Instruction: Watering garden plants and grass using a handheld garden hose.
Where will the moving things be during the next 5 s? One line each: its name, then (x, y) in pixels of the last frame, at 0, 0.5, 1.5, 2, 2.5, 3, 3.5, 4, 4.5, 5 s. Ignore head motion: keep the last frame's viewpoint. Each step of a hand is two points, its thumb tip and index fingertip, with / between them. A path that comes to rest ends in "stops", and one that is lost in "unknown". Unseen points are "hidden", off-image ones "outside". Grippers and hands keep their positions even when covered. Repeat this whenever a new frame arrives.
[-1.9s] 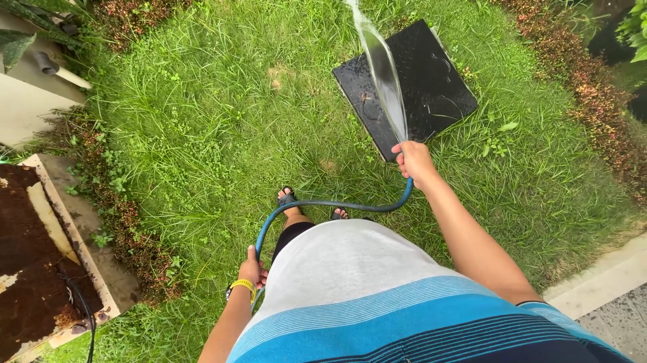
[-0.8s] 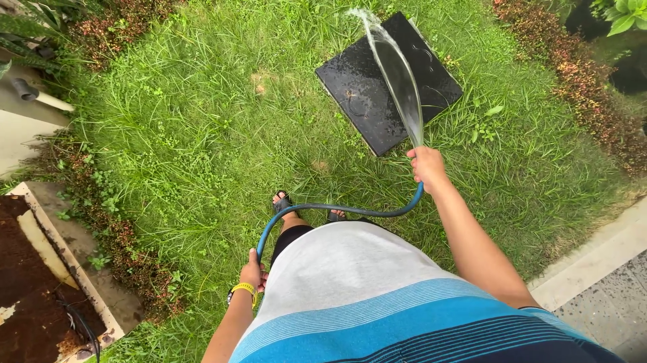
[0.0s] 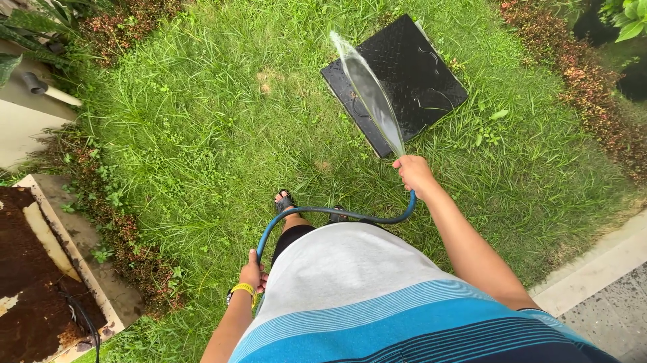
blue garden hose: (330, 210) (326, 207) (317, 199) (318, 200) (325, 205) (333, 207) (336, 206) (334, 203) (339, 199) (338, 194)
left hand: (253, 250)/(264, 269) (250, 254)/(263, 272) (249, 257)/(263, 274) (249, 256)/(263, 273) (250, 250)/(261, 269) (255, 240)/(263, 260) (254, 236)/(262, 257) (251, 237)/(261, 258) stops
right hand: (403, 160)/(394, 167) (397, 149)/(388, 154) (378, 127)/(370, 132) (378, 133)/(371, 139) (393, 150)/(385, 157) (404, 164)/(395, 171) (417, 164)/(408, 168) (425, 160)/(415, 163) (433, 156)/(423, 158) (432, 147)/(421, 147)

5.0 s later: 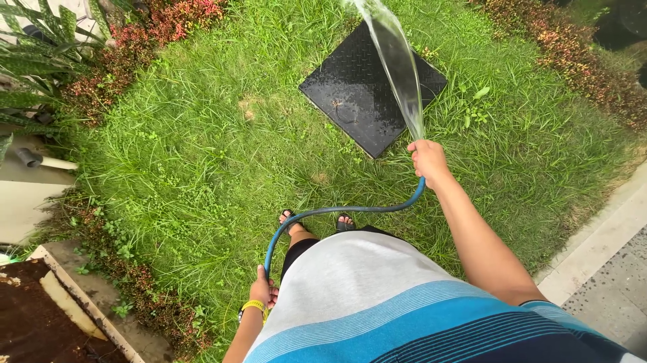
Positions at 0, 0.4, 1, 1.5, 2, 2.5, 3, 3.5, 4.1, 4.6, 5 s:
blue garden hose: (336, 210) (335, 212) (336, 220) (325, 221) (298, 227) (247, 229) (172, 234) (145, 228) (141, 230) (145, 234) (148, 239)
left hand: (258, 264)/(272, 284) (258, 266)/(271, 285) (257, 265)/(271, 286) (258, 276)/(273, 291) (248, 300)/(268, 309) (219, 312)/(239, 319) (160, 320)/(178, 328) (138, 319)/(157, 326) (136, 319)/(153, 327) (140, 321)/(157, 328) (140, 323)/(156, 330)
right hand: (417, 147)/(406, 149) (415, 151)/(406, 155) (411, 162)/(403, 168) (388, 161)/(382, 168) (341, 151)/(336, 157) (275, 142)/(269, 148) (197, 137)/(191, 142) (165, 125)/(159, 129) (161, 125)/(154, 129) (159, 132)/(154, 137) (166, 143)/(162, 151)

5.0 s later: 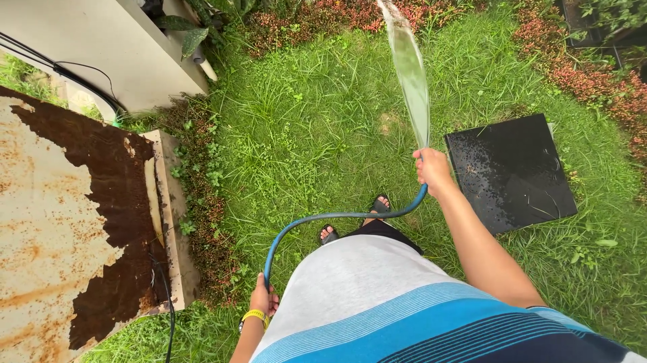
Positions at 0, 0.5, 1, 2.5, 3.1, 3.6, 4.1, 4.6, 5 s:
right hand: (423, 154)/(413, 157) (419, 156)/(409, 159) (415, 155)/(405, 158) (415, 160)/(404, 163) (409, 152)/(398, 155) (407, 143)/(396, 146) (405, 132)/(395, 137) stops

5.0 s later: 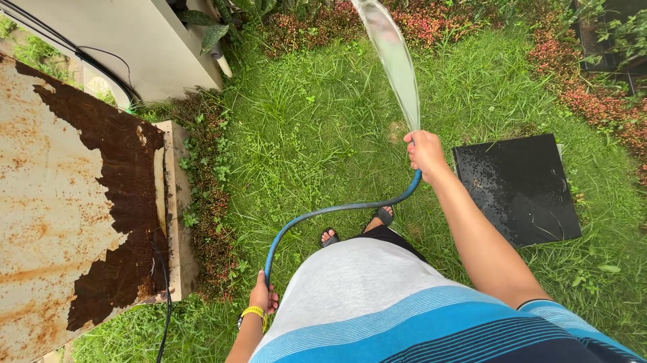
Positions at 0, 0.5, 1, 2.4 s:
blue garden hose: (332, 209) (338, 199) (367, 155) (396, 127)
left hand: (260, 270)/(273, 289) (265, 261)/(278, 279) (294, 234)/(306, 251) (314, 217)/(326, 234)
right hand: (414, 138)/(403, 141) (432, 124)/(422, 124) (468, 61)/(458, 62) (503, 20)/(493, 20)

